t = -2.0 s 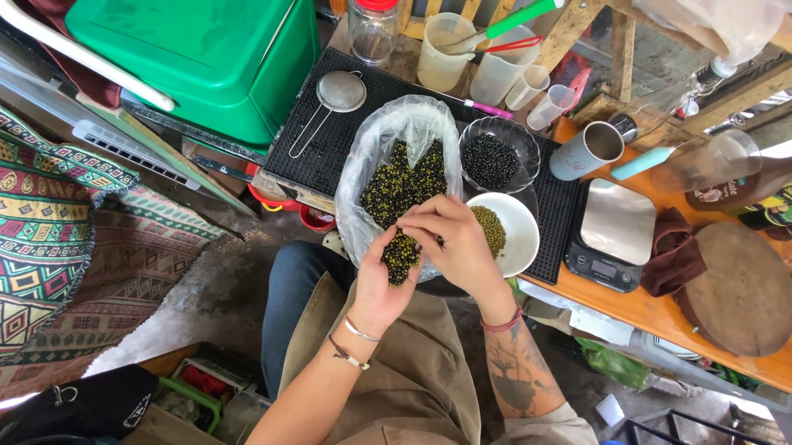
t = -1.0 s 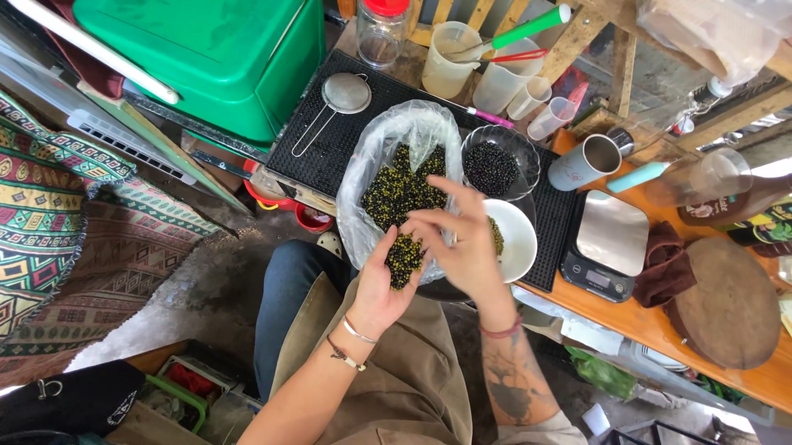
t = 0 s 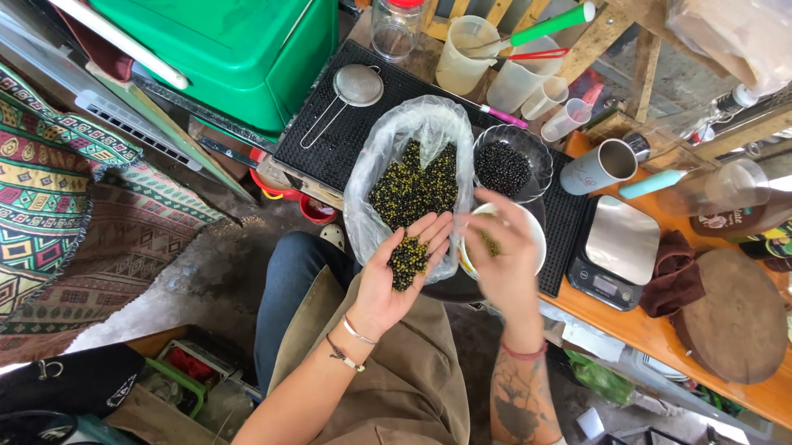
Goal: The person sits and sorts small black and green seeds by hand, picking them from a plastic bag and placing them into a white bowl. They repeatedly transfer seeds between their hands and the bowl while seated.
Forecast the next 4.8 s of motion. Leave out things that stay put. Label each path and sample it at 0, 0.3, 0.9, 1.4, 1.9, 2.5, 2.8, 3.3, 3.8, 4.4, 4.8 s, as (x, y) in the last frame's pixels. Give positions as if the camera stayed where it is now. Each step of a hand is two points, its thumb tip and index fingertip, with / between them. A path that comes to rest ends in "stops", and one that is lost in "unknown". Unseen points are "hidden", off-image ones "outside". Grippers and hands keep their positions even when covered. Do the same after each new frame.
handful of mixed black and green seeds: (407, 261) (409, 264) (409, 260) (401, 253) (405, 255) (404, 254) (400, 254) (398, 255) (396, 257) (378, 252) (376, 255)
left hand: (404, 228)/(435, 212) (404, 225)/(421, 231) (405, 225)/(428, 220) (394, 226)/(424, 203) (400, 226)/(428, 203) (397, 223)/(426, 201) (394, 226)/(421, 203) (392, 227)/(420, 204) (390, 228)/(418, 206) (370, 223)/(396, 200) (367, 226)/(394, 202)
right hand: (464, 225)/(459, 220) (414, 233)/(409, 227) (458, 208)/(453, 211) (483, 222)/(481, 211) (438, 234)/(438, 219) (423, 234)/(429, 224) (431, 226)/(435, 218) (423, 245)/(416, 239) (424, 240)/(420, 238) (545, 229)/(542, 221) (551, 226)/(560, 216)

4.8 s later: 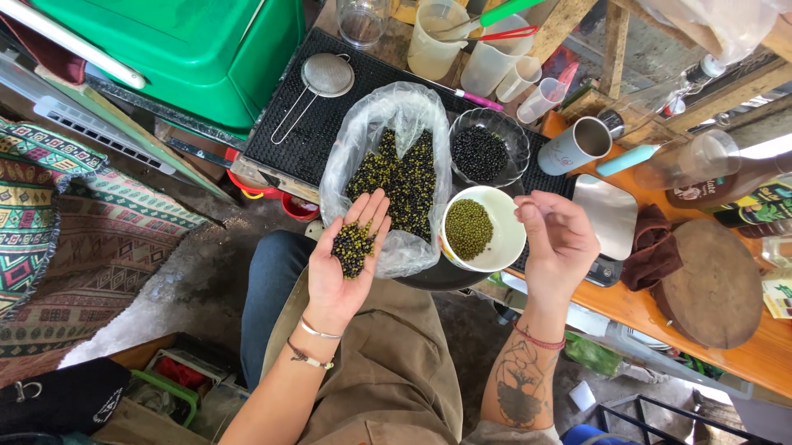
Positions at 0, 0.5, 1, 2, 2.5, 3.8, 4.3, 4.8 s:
handful of mixed black and green seeds: (353, 247) (353, 251) (357, 252) (356, 247) (356, 249) (365, 247) (370, 248) (375, 250)
left hand: (341, 219)/(367, 193) (342, 222)/(368, 196) (346, 223)/(371, 196) (345, 220)/(370, 194) (346, 221)/(371, 195) (355, 215)/(381, 189) (361, 218)/(389, 192) (366, 220)/(396, 196)
right hand: (525, 206)/(533, 195) (524, 219)/(532, 209) (487, 231)/(481, 222) (470, 221)/(467, 214) (468, 223)/(465, 215) (517, 174)/(521, 161) (411, 230)/(410, 221) (394, 230)/(398, 218)

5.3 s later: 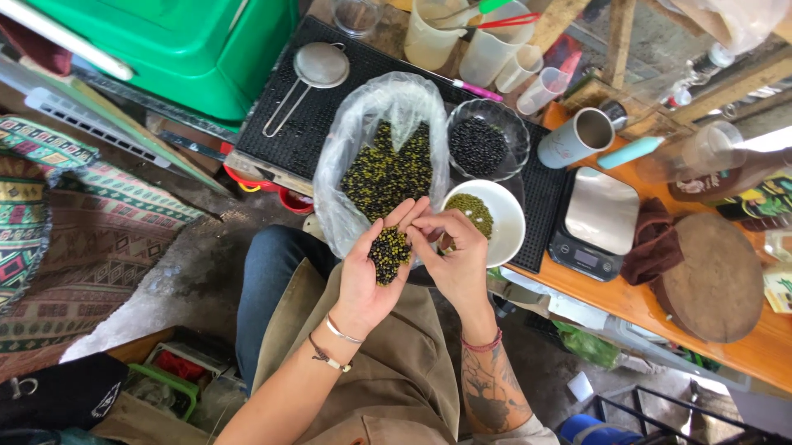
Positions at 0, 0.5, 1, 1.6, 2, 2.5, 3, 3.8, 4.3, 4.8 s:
handful of mixed black and green seeds: (389, 253) (432, 248) (433, 248) (432, 247) (430, 248) (430, 247) (407, 246) (381, 236) (369, 235) (372, 238)
left hand: (383, 221)/(413, 195) (432, 215)/(465, 199) (432, 215)/(464, 199) (431, 215)/(462, 200) (431, 215)/(462, 200) (429, 215)/(460, 198) (404, 216)/(434, 195) (371, 208)/(398, 180) (358, 205)/(384, 177) (359, 209)/(384, 177)
right hand: (410, 228)/(414, 219) (476, 224)/(475, 220) (463, 224)/(475, 216) (464, 220)/(479, 214) (473, 215)/(483, 213) (458, 242)/(463, 232) (516, 184)/(520, 183) (392, 264)/(393, 252) (577, 182)/(568, 190) (392, 244)/(393, 220)

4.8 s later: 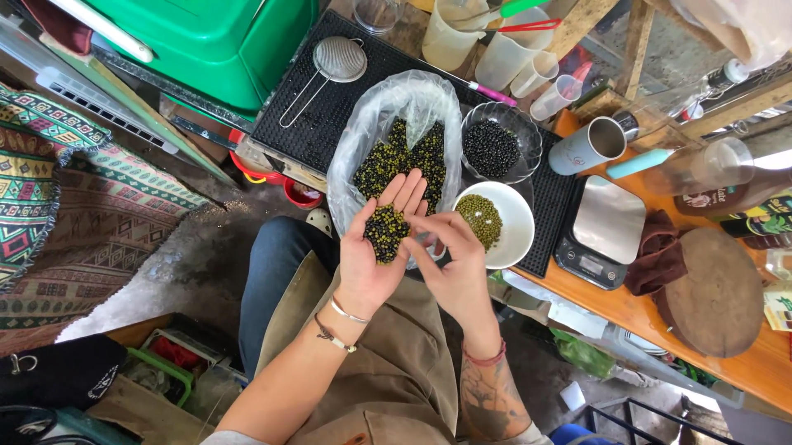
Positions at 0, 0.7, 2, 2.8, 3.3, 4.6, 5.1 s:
handful of mixed black and green seeds: (386, 232) (372, 219) (376, 225) stops
left hand: (375, 203)/(402, 173) (361, 190)/(385, 161) (365, 196)/(391, 170) stops
right hand: (407, 239)/(410, 215) (386, 218)/(391, 206) (563, 162)/(571, 146) (400, 237)/(409, 211) (393, 231)/(398, 214) (507, 221)/(499, 211) (538, 211)/(535, 200)

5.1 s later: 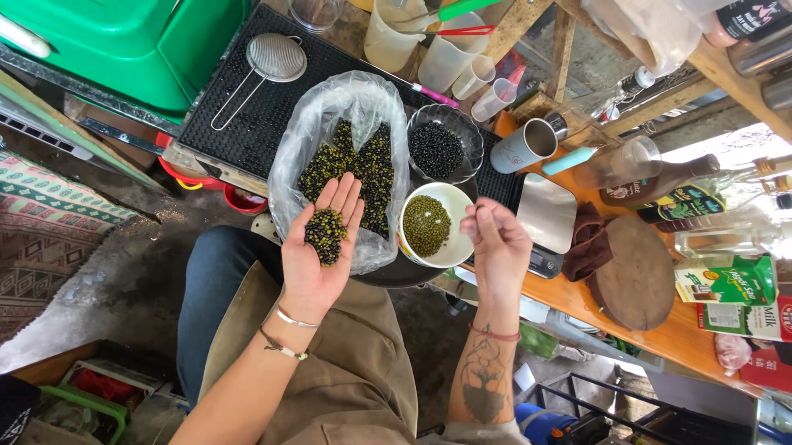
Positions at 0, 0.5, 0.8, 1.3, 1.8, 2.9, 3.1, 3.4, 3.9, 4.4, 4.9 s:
handful of mixed black and green seeds: (324, 235) (323, 237) (326, 236) (324, 235) (325, 234) (331, 238) (329, 238) (326, 238) (330, 235) (327, 227) (343, 218)
left hand: (313, 207)/(335, 177) (311, 210)/(333, 181) (313, 210)/(335, 181) (311, 209)/(333, 180) (311, 208)/(334, 180) (322, 210)/(346, 180) (318, 210)/(342, 179) (314, 209)/(339, 180) (319, 207)/(344, 178) (314, 198)/(338, 168) (332, 188)/(355, 157)
right hand: (484, 209)/(480, 198) (473, 142)/(466, 132) (469, 146)/(463, 135) (460, 150)/(470, 125) (460, 152)/(462, 133) (350, 235)/(349, 223) (348, 231)/(349, 224) (392, 209)/(387, 207) (402, 198)/(400, 191) (383, 218)/(377, 204) (412, 207)/(372, 187)

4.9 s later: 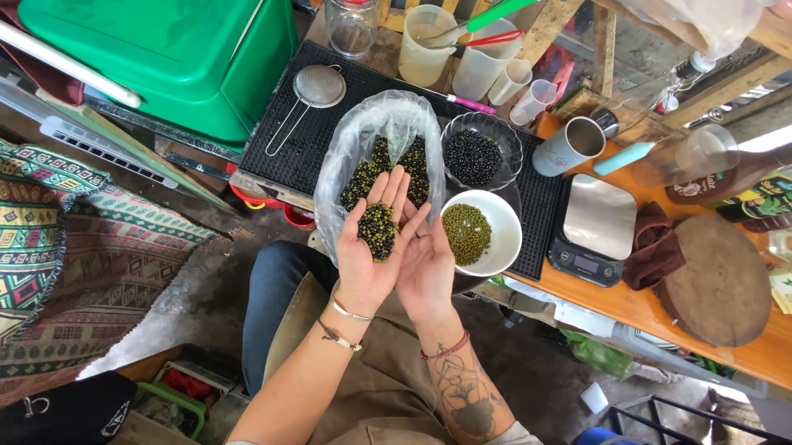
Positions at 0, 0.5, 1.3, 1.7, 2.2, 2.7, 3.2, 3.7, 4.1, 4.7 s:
handful of mixed black and green seeds: (377, 230) (376, 232) (346, 248) (356, 251) (361, 252) (366, 253) (368, 255) stops
left hand: (365, 202)/(387, 172) (365, 206)/(384, 175) (334, 221)/(352, 191) (344, 224)/(363, 194) (348, 226)/(368, 196) (355, 225)/(376, 196) (358, 228)/(379, 199) stops
right hand: (442, 216)/(404, 199) (438, 219)/(398, 204) (538, 228)/(496, 194) (564, 239)/(512, 192) (547, 239)/(504, 191) (401, 255)/(396, 241) (380, 258)/(385, 243) (378, 261)/(382, 243) (380, 260)/(383, 249) (424, 246)/(415, 251)

